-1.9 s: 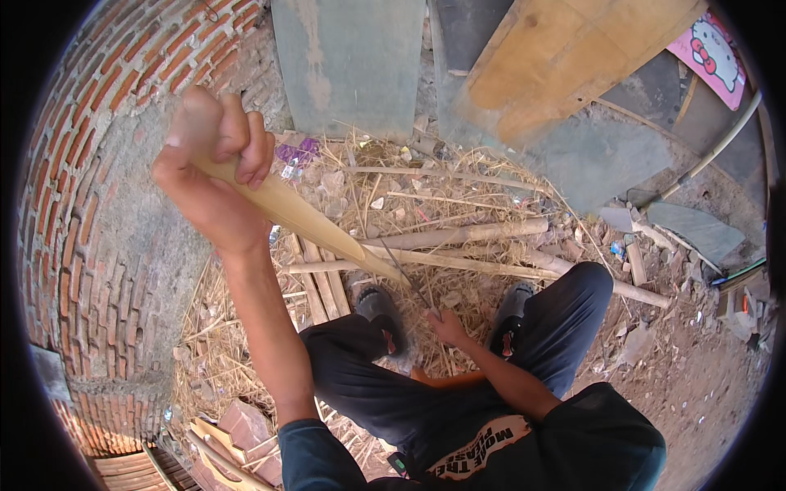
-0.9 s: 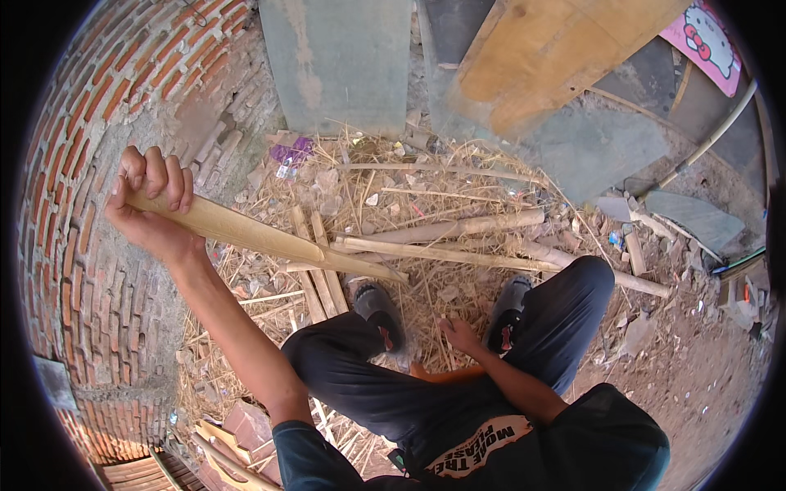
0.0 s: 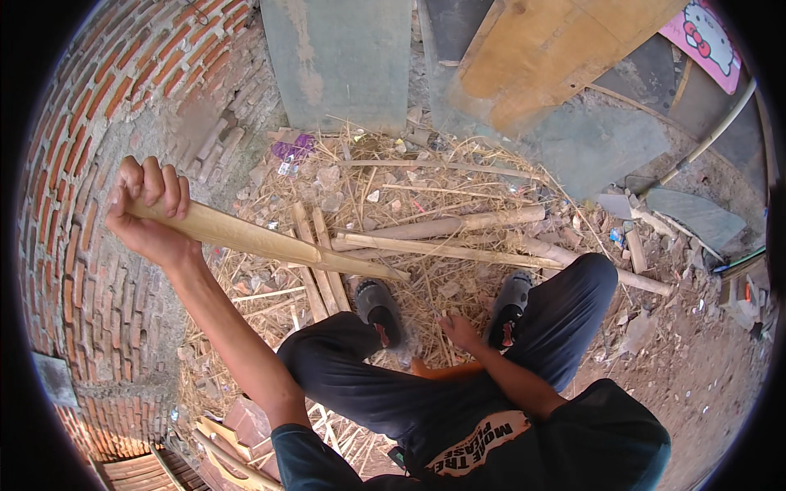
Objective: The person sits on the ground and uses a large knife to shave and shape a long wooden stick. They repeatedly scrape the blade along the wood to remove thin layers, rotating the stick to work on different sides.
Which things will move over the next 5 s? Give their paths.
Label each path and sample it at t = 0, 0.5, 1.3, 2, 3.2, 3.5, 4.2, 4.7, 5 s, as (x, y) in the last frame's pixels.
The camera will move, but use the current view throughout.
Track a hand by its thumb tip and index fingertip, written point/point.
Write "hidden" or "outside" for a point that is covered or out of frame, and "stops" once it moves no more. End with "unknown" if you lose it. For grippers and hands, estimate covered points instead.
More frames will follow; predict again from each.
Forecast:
long flat bamboo stick: (265, 242) (270, 233) (261, 244) (269, 222) (260, 259) (261, 255) (272, 231) stops
large knife: (426, 295) (426, 289) (438, 296) (447, 242) (352, 236) (349, 236) (333, 230) (324, 226) (342, 237)
left hand: (121, 188)/(137, 194) (125, 171)/(142, 176) (116, 200)/(133, 199) (142, 153)/(153, 122) (164, 239)/(114, 204) (163, 215)/(117, 192) (187, 100)/(150, 127) (167, 107)/(142, 137) (164, 100)/(141, 136)
right hand: (438, 318)/(450, 330) (447, 314)/(456, 330) (451, 312)/(457, 331) (469, 290)/(456, 312) (377, 270)/(382, 296) (380, 273)/(386, 300) (359, 304)/(367, 314) (352, 304)/(362, 306) (368, 305)/(375, 308)

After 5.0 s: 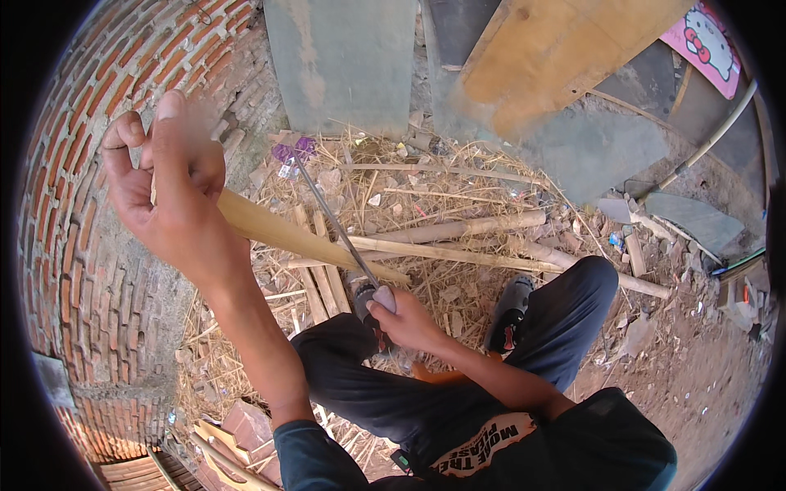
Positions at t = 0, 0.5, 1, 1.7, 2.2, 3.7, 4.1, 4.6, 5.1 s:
large knife: (346, 242) (348, 247) (344, 243) (379, 257) (339, 235) (389, 257) (390, 247) (351, 244) (382, 255)
left hand: (175, 98)/(149, 135) (159, 101)/(152, 134) (143, 104)/(159, 158) (142, 104)/(158, 173) (129, 135)/(162, 99) (139, 129)/(166, 114) (128, 106)/(159, 160) (117, 115)/(154, 169) (117, 114)/(158, 170)
right hand: (372, 310)/(380, 313) (373, 311)/(379, 307) (367, 310)/(376, 306) (396, 317)/(406, 319) (366, 310)/(375, 314) (405, 309)/(409, 317) (407, 287)/(403, 310) (383, 288)/(389, 316) (404, 294)/(409, 317)

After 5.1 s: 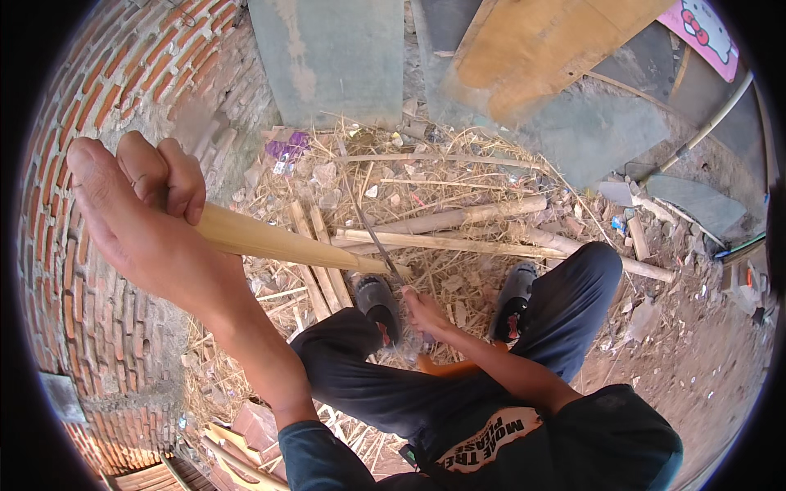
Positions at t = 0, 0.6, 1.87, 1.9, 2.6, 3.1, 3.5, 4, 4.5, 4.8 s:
long flat bamboo stick: (273, 243) (269, 213) (313, 219) (312, 220) (305, 227) (299, 233) (299, 240) (302, 237) (306, 240) (305, 243)
large knife: (381, 249) (447, 254) (383, 219) (382, 217) (402, 177) (391, 190) (368, 228) (342, 207) (345, 209) (374, 233)
left hand: (83, 137)/(131, 188) (122, 138)/(150, 82) (126, 108)/(226, 138) (126, 110)/(228, 145) (102, 156)/(196, 182) (98, 168)/(195, 193) (95, 181)/(187, 203) (92, 177)/(189, 198) (88, 197)/(186, 212) (87, 199)/(175, 214)
right hand: (404, 287)/(411, 310) (455, 280)/(451, 302) (413, 263)/(412, 296) (412, 262)/(411, 296) (437, 247)/(431, 286) (425, 241)/(424, 281) (402, 278)/(413, 307) (388, 267)/(402, 298) (385, 272)/(393, 297) (403, 278)/(410, 298)

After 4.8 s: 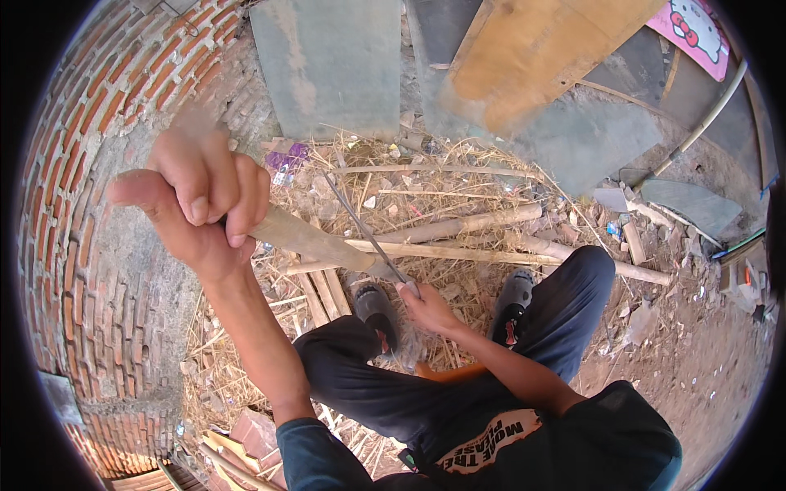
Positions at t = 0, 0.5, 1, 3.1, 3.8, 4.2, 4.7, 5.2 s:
long flat bamboo stick: (307, 241) (298, 243) (297, 235) hidden hidden (275, 239) (309, 218) (294, 226)
large knife: (372, 242) (342, 232) (387, 252) (381, 286) (451, 248) (420, 225) (377, 239) (366, 240)
left hand: (109, 193)/(189, 212) (99, 209)/(173, 224) (100, 188)/(171, 201) unknown
right hand: (400, 285)/(407, 304) (377, 297)/(385, 298) (406, 302)/(411, 309) (424, 315)/(437, 315) (461, 281)/(463, 303) (449, 265)/(440, 296) (409, 266)/(405, 303) (395, 273)/(397, 307)

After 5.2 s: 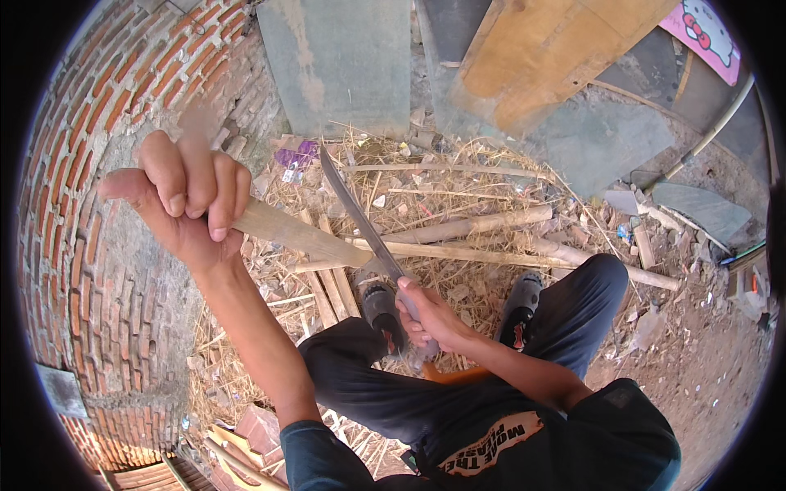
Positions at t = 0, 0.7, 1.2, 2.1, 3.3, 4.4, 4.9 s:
long flat bamboo stick: (298, 237) (290, 248) (290, 245) (286, 249) (282, 240) (251, 275) (264, 246)
large knife: (375, 242) (361, 220) (368, 242) (370, 246) (436, 296) (448, 302) (455, 302)
left hand: (103, 182)/(174, 209) (94, 218)/(165, 233) (94, 212)/(166, 220) (94, 215)/(162, 226) (97, 191)/(147, 206) (56, 266)/(93, 274) (72, 203)/(122, 204)
right hand: (404, 276)/(404, 310) (398, 266)/(403, 298) (396, 277)/(407, 305) (404, 293)/(413, 309) (453, 315)/(462, 335) (463, 315)/(472, 336) (466, 316)/(475, 331)

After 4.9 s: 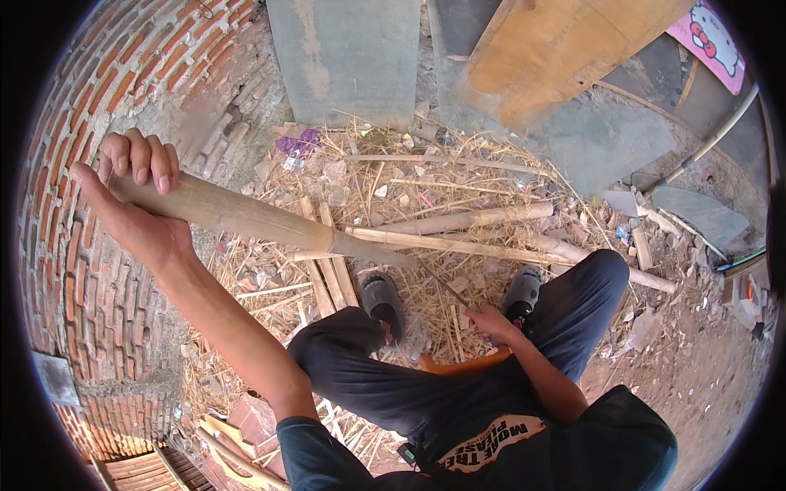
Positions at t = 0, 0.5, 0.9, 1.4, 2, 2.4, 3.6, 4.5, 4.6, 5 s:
long flat bamboo stick: (270, 223) (268, 211) (272, 193) (278, 184) (275, 188) (276, 186) (282, 201) (289, 214) stops
large knife: (454, 295) (448, 234) (397, 208) (373, 208) (387, 185) (361, 206) (363, 203) (380, 242) (391, 236) (358, 229)
left hand: (70, 170)/(123, 174) (92, 126)/(143, 123) (117, 98)/(164, 87) (160, 64)/(171, 76) (154, 77)/(160, 91) (159, 75)/(164, 92) (142, 110)/(172, 124) (133, 150)/(166, 152) (130, 155)/(161, 155) (130, 168)/(161, 165)
right hand: (464, 309)/(473, 325) (472, 277)/(467, 305) (409, 279)/(393, 305) (395, 262)/(386, 292) (413, 241)/(404, 278) (389, 243)/(390, 277) (389, 246)/(389, 281) (401, 273)/(413, 298) (411, 268)/(421, 295) (395, 265)/(404, 295)

